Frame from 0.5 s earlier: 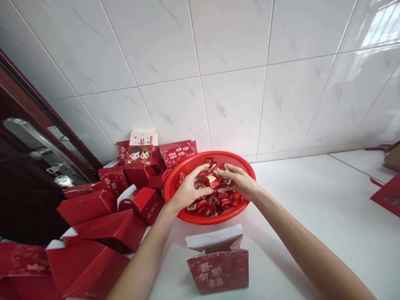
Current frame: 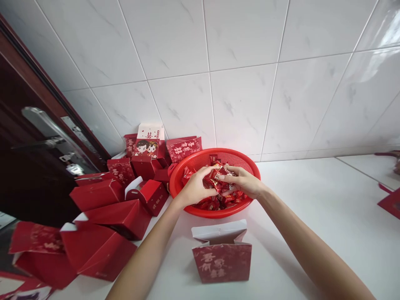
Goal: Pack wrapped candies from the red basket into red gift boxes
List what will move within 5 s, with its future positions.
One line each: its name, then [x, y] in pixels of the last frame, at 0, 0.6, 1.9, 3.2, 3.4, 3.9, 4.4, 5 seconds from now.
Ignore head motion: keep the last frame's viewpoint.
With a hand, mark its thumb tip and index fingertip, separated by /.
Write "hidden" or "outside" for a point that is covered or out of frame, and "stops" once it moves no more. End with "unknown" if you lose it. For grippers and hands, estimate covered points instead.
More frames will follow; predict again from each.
red floral gift box with Chinese characters: [222, 258] [222, 258] [222, 258] [225, 291] [225, 297] outside outside outside
handful of red wrapped candies: [221, 178] [219, 181] [229, 186] [234, 281] [241, 284] [237, 285] outside outside
left hand: [217, 190]/[221, 166] [216, 197]/[216, 159] [212, 217]/[211, 199] unknown
right hand: [218, 177]/[215, 172] [216, 184]/[214, 179] [235, 196]/[225, 185] outside/[225, 283] outside/[237, 297] [231, 297]/[239, 295] outside [237, 281]/outside

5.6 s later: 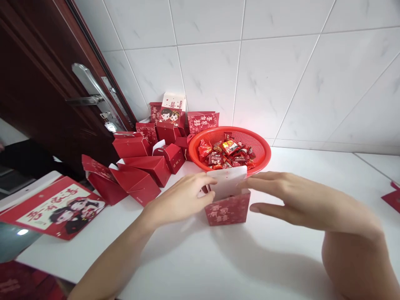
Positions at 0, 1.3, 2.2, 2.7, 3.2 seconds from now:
red floral gift box with Chinese characters: [227, 203] [222, 193] [225, 194] [225, 197] [239, 198]
left hand: [214, 192]/[220, 184] [211, 165]/[212, 151] [213, 169]/[214, 162] [216, 166]/[216, 166] [221, 169]/[221, 163]
right hand: [250, 206]/[233, 196] [244, 168]/[240, 154] [241, 164]/[240, 162] [241, 167]/[241, 168] [256, 170]/[252, 174]

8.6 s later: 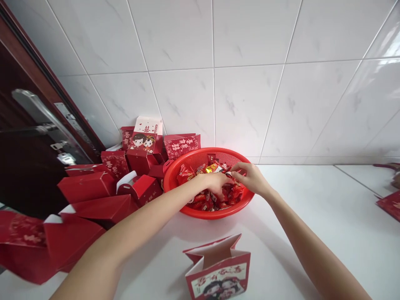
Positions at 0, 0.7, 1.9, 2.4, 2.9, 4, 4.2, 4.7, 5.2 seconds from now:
bunch of red and gold wrapped candies: hidden hidden hidden [233, 173] [238, 170] [236, 165] [237, 166] [238, 165] [233, 167]
left hand: [221, 202]/[234, 192] [209, 189]/[206, 186] [204, 187]/[208, 185] [220, 180]/[226, 170] [214, 197]/[220, 193] [208, 179]/[216, 179] [205, 192]/[216, 190] [224, 175]/[219, 172] [228, 173]/[223, 168]
right hand: [233, 173]/[230, 176] [233, 177]/[231, 179] [232, 177]/[231, 179] [227, 172]/[228, 172] [229, 174]/[243, 174] [232, 166]/[234, 168] [232, 166]/[235, 168] [232, 165]/[235, 166] [227, 169]/[230, 170]

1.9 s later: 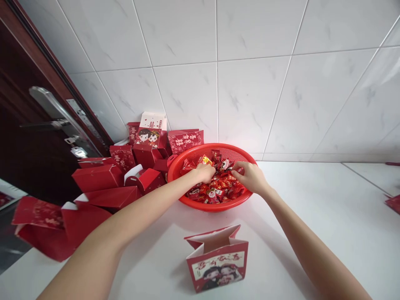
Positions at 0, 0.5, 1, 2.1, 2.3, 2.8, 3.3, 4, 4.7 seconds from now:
bunch of red and gold wrapped candies: hidden [235, 168] [240, 164] [238, 160] [239, 160] [240, 159] [235, 162] [241, 161] [245, 159]
left hand: [207, 181]/[211, 180] [222, 175]/[228, 165] [216, 190]/[222, 188] [211, 173]/[218, 174] [208, 186]/[218, 184] [226, 170]/[222, 167] [230, 168]/[225, 163] [232, 165]/[231, 165] [211, 166]/[212, 163]
right hand: [234, 172]/[233, 174] [229, 167]/[231, 167] [231, 168]/[245, 168] [233, 161]/[236, 162] [233, 161]/[237, 163] [234, 160]/[237, 161] [229, 163]/[232, 165] [228, 162]/[235, 163] [236, 155]/[240, 158]

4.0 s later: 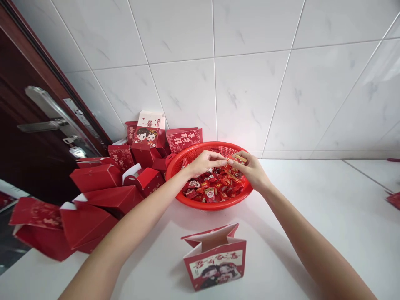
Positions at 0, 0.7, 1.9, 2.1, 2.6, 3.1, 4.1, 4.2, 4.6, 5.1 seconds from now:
bunch of red and gold wrapped candies: [239, 159] [243, 157] [243, 158] [245, 157] [246, 156] [245, 158] [240, 152] stops
left hand: [230, 163]/[230, 163] [210, 165]/[211, 161] [203, 156]/[205, 154] [205, 165]/[208, 164] [214, 158]/[216, 156] [215, 149]/[214, 148] [232, 156]/[234, 145] [234, 158]/[235, 145] [236, 160]/[237, 149] [235, 175]/[233, 173]
right hand: [226, 160]/[233, 161] [234, 153]/[238, 156] [233, 154]/[239, 157] [235, 152]/[240, 156] [240, 150]/[242, 152] [239, 150]/[242, 154] [236, 153]/[235, 151] [236, 152]/[236, 152] [235, 153]/[236, 154] [241, 150]/[242, 153]

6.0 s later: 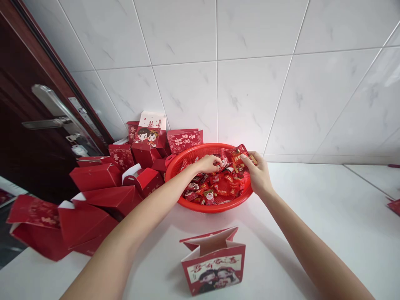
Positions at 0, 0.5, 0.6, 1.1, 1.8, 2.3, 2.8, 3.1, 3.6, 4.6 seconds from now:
bunch of red and gold wrapped candies: [241, 157] [240, 158] [240, 158] [240, 159] [235, 161] [223, 173] [236, 163] [233, 165] [235, 166] [223, 175]
left hand: [217, 170]/[223, 169] [219, 170]/[227, 167] [224, 174]/[229, 176] [236, 190]/[238, 184] [214, 163]/[213, 160] [213, 178]/[213, 165] [195, 184]/[203, 181] [212, 194]/[219, 191] [215, 162]/[207, 171] [214, 174]/[221, 174]
right hand: [240, 153]/[241, 156] [240, 154]/[242, 157] [240, 154]/[241, 157] [240, 154]/[241, 157] [236, 156]/[238, 160] [223, 167]/[227, 167] [237, 157]/[238, 158] [232, 159]/[235, 161] [233, 159]/[235, 163] [224, 165]/[223, 172]

